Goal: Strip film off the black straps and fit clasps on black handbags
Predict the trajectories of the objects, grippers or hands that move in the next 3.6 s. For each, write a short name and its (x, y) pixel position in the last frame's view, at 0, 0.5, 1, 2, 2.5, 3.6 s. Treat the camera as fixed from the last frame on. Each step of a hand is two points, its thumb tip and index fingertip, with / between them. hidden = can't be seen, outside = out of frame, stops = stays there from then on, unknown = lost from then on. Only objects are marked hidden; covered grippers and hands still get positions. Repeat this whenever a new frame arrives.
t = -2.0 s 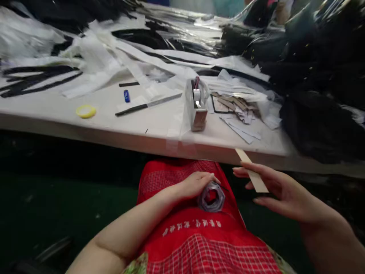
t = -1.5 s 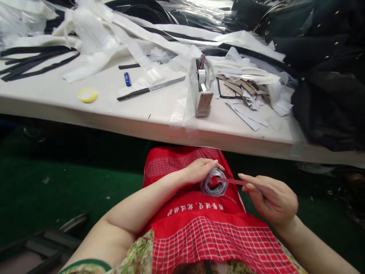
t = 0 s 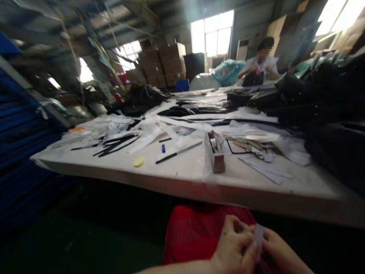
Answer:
coiled black strap: (256, 264) (260, 268) (253, 252) (239, 238) (229, 212) (217, 201)
white-faced cardboard strip: (258, 237) (255, 236) (259, 244) (242, 225) (227, 214) (217, 203)
left hand: (259, 247)/(261, 259) (255, 241)/(258, 258) (261, 255)/(253, 238) (244, 221)/(249, 226) (231, 213)/(231, 208) (219, 205)/(217, 195)
right hand: (248, 237)/(246, 238) (253, 233)/(252, 236) (260, 244)/(256, 248) (256, 244)/(238, 217) (243, 162)/(239, 156) (223, 203)/(229, 213)

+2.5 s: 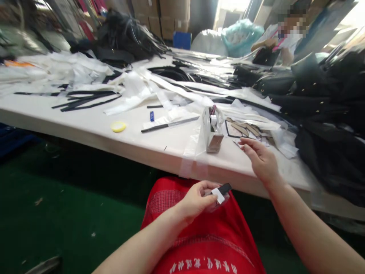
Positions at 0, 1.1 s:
coiled black strap: (220, 194) (208, 181)
white-faced cardboard strip: (218, 196) (209, 184)
left hand: (225, 196)/(221, 189) (211, 185)/(209, 175)
right hand: (246, 147)/(240, 140) (218, 186)/(220, 194)

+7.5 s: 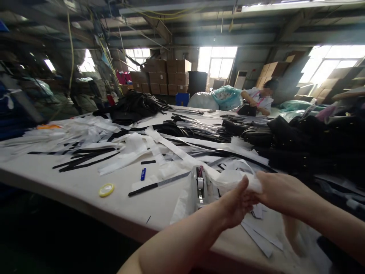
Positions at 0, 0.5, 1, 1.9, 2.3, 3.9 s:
bunch of white film strips: (237, 181) (246, 188) (226, 190) (144, 191) outside hidden
left hand: (246, 178)/(260, 191) (256, 180)/(259, 179) (234, 172)/(241, 187) (136, 209)/(128, 214) outside unknown
right hand: (254, 190)/(259, 186) (250, 199)/(250, 191) (242, 158)/(243, 159) (200, 189)/(188, 192) outside unknown

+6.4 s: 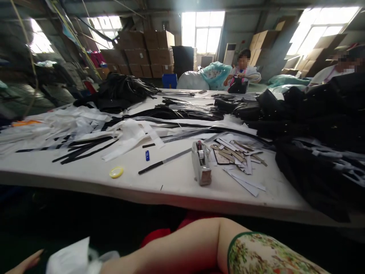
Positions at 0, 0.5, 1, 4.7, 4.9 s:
bunch of white film strips: hidden (104, 270) outside (121, 243) (121, 258)
brown cardboard strip: hidden hidden hidden (247, 173) (242, 167)

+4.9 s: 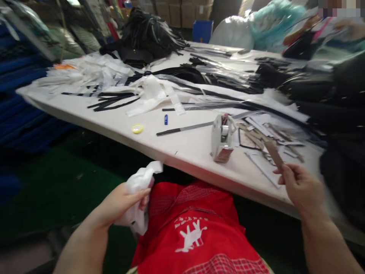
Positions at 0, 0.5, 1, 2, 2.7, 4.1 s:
bunch of white film strips: (139, 196) (150, 214) (147, 196) (134, 225) (141, 232) (139, 215)
brown cardboard strip: (275, 155) (206, 170) (133, 187) (133, 202) (149, 215) (151, 187)
left hand: (154, 190)/(146, 204) (166, 206)/(163, 215) (158, 205)/(156, 193) (147, 204)/(153, 210) (159, 222)/(160, 220) (143, 189)/(155, 199)

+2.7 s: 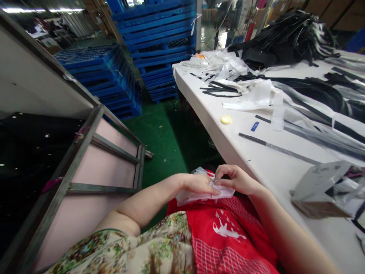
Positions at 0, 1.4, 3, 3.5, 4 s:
bunch of white film strips: (205, 189) (211, 177) (227, 184) (224, 183) (221, 184)
brown cardboard strip: (216, 183) (229, 168) (244, 181) (240, 179) (236, 176)
left hand: (220, 195)/(217, 194) (226, 165)/(223, 178) (241, 180)/(235, 190) unknown
right hand: (215, 183)/(217, 183) (316, 188)/(315, 180) (272, 197)/(267, 205) (236, 187)/(239, 197) (231, 183)/(232, 194)

